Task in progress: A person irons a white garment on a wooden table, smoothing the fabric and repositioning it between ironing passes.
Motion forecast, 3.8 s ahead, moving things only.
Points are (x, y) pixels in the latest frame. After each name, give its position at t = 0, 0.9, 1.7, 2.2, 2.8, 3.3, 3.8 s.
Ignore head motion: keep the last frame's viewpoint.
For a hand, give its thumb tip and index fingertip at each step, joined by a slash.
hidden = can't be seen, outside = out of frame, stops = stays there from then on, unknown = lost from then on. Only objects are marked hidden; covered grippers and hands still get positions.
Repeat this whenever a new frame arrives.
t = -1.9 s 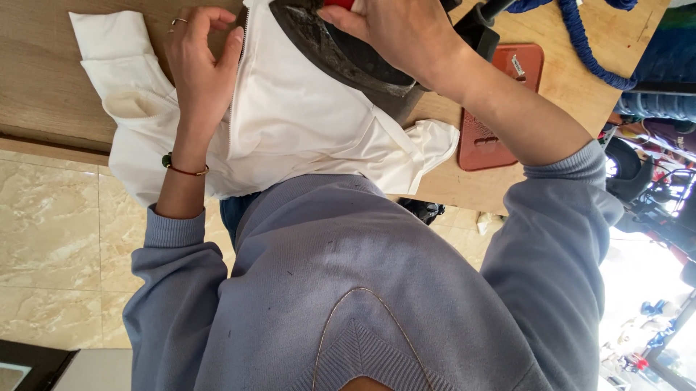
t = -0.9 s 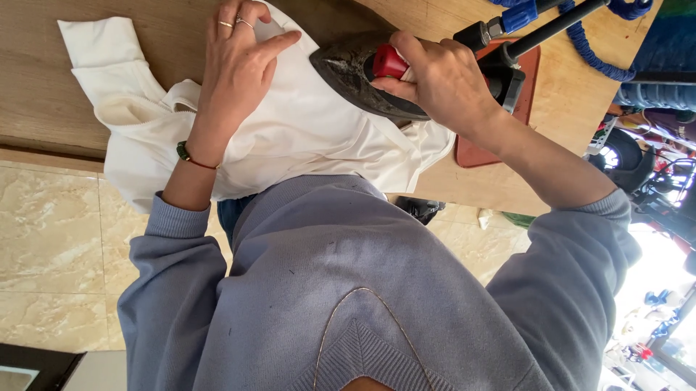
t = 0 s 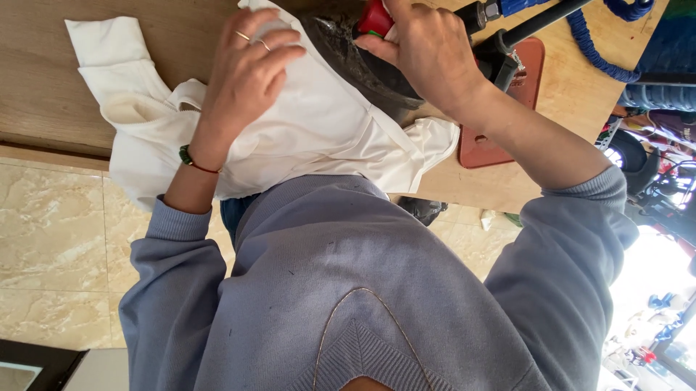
steam iron with red handle: (386, 52) (403, 75) (389, 64) (377, 53) (361, 39) (389, 50) (461, 80)
left hand: (280, 55)/(300, 51) (275, 48)/(299, 34) (274, 22)/(271, 21) (269, 19)/outside (240, 19)/outside (266, 51)/(297, 33) (274, 46)/(298, 40)
right hand: (358, 42)/(392, 5) (374, 87)/(408, 49) (363, 69)/(397, 32) (344, 46)/outside (334, 19)/(373, 0) (362, 35)/(397, 2) (445, 58)/(481, 42)

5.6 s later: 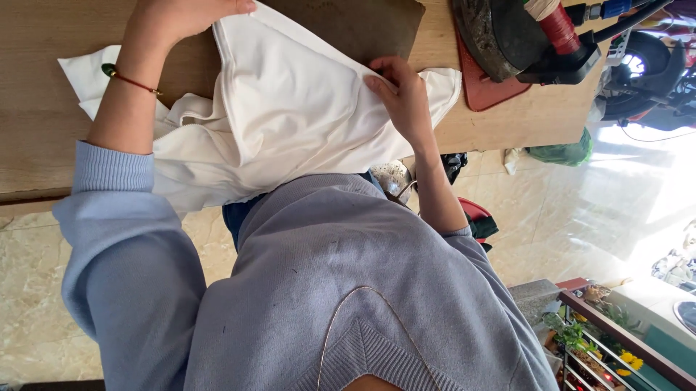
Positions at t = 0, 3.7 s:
white zippered garment: (277, 114) (294, 15)
dark brown pressing pad: (359, 27) (340, 76)
right hand: (367, 78)/(373, 71) (435, 11)/outside

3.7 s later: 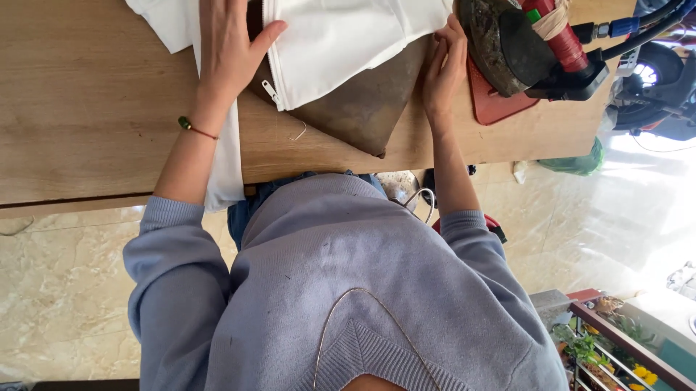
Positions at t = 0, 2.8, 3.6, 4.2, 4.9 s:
white zippered garment: (310, 43) (308, 33) (313, 32) stops
right hand: (445, 41)/(439, 30) outside (409, 46)/(405, 39) (410, 32)/(408, 27) (411, 41)/(414, 28)

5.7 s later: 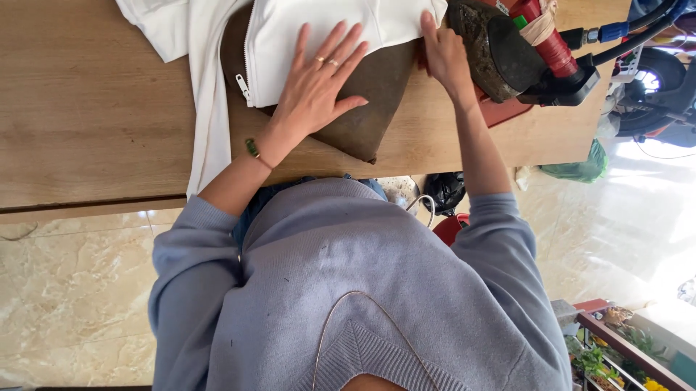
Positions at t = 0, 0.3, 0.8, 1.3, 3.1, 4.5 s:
left hand: (369, 100)/(366, 42) (369, 101)/(371, 42) (372, 103)/(372, 44) (373, 106)/(376, 50) (178, 16)/(174, 19) (250, 40)/(245, 33)
right hand: (423, 14)/(431, 62) (445, 3)/outside (429, 28)/(429, 62) (447, 9)/(440, 10) (336, 35)/outside (346, 55)/(343, 40)

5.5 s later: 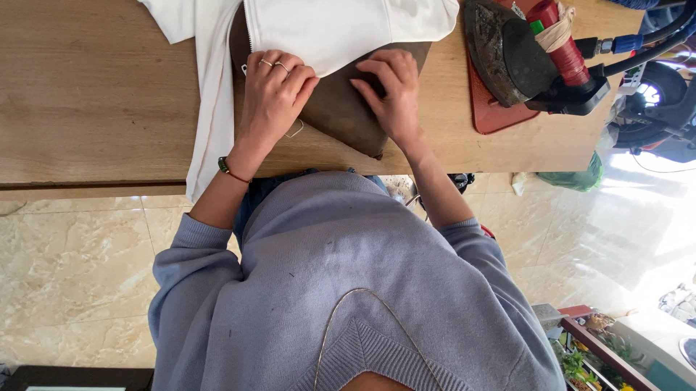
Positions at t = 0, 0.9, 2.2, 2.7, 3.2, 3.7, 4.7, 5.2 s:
white zippered garment: (304, 30) (301, 33) (301, 39) (303, 44) (301, 51) (307, 48) (311, 41) (309, 40)
left hand: (314, 70)/(306, 78) (318, 106)/(313, 78) (335, 125)/(319, 80) (338, 125)/(318, 84) (317, 132)/(286, 95) (352, 118)/(329, 82) (355, 101)/(336, 73) (355, 100)/(338, 72)
right hand: (354, 75)/(361, 65) (344, 68)/(339, 66) (345, 95)/(342, 70) (365, 89)/(364, 62) (354, 105)/(343, 70) (355, 111)/(341, 73) (372, 70)/(372, 49) (363, 49)/(366, 51)

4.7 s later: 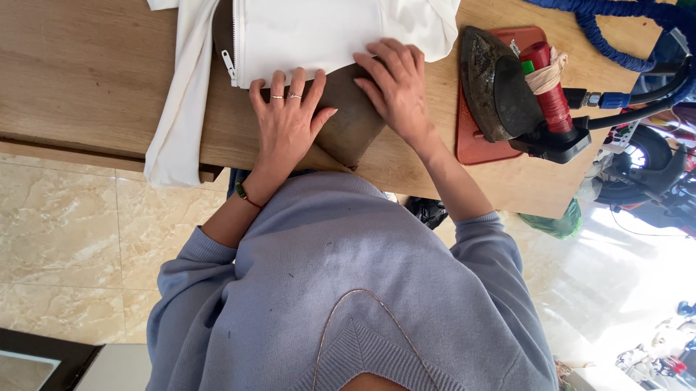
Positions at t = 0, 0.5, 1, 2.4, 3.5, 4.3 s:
steam iron with red handle: (520, 91) (520, 91) (520, 91) (424, 68) (339, 82) (386, 86)
white zippered garment: (296, 35) (293, 33) (295, 32) (288, 31) (275, 28) (283, 34)
left hand: (335, 105)/(318, 73) (334, 104)/(319, 72) (334, 106)/(325, 69) (335, 107)/(325, 69) (229, 82)/(230, 86) (236, 85)/(237, 89)
right hand: (354, 77)/(358, 55) (347, 53)/(350, 56) (347, 74)/(350, 61) (405, 66)/(438, 34) (308, 105)/(339, 69) (358, 107)/(395, 78)

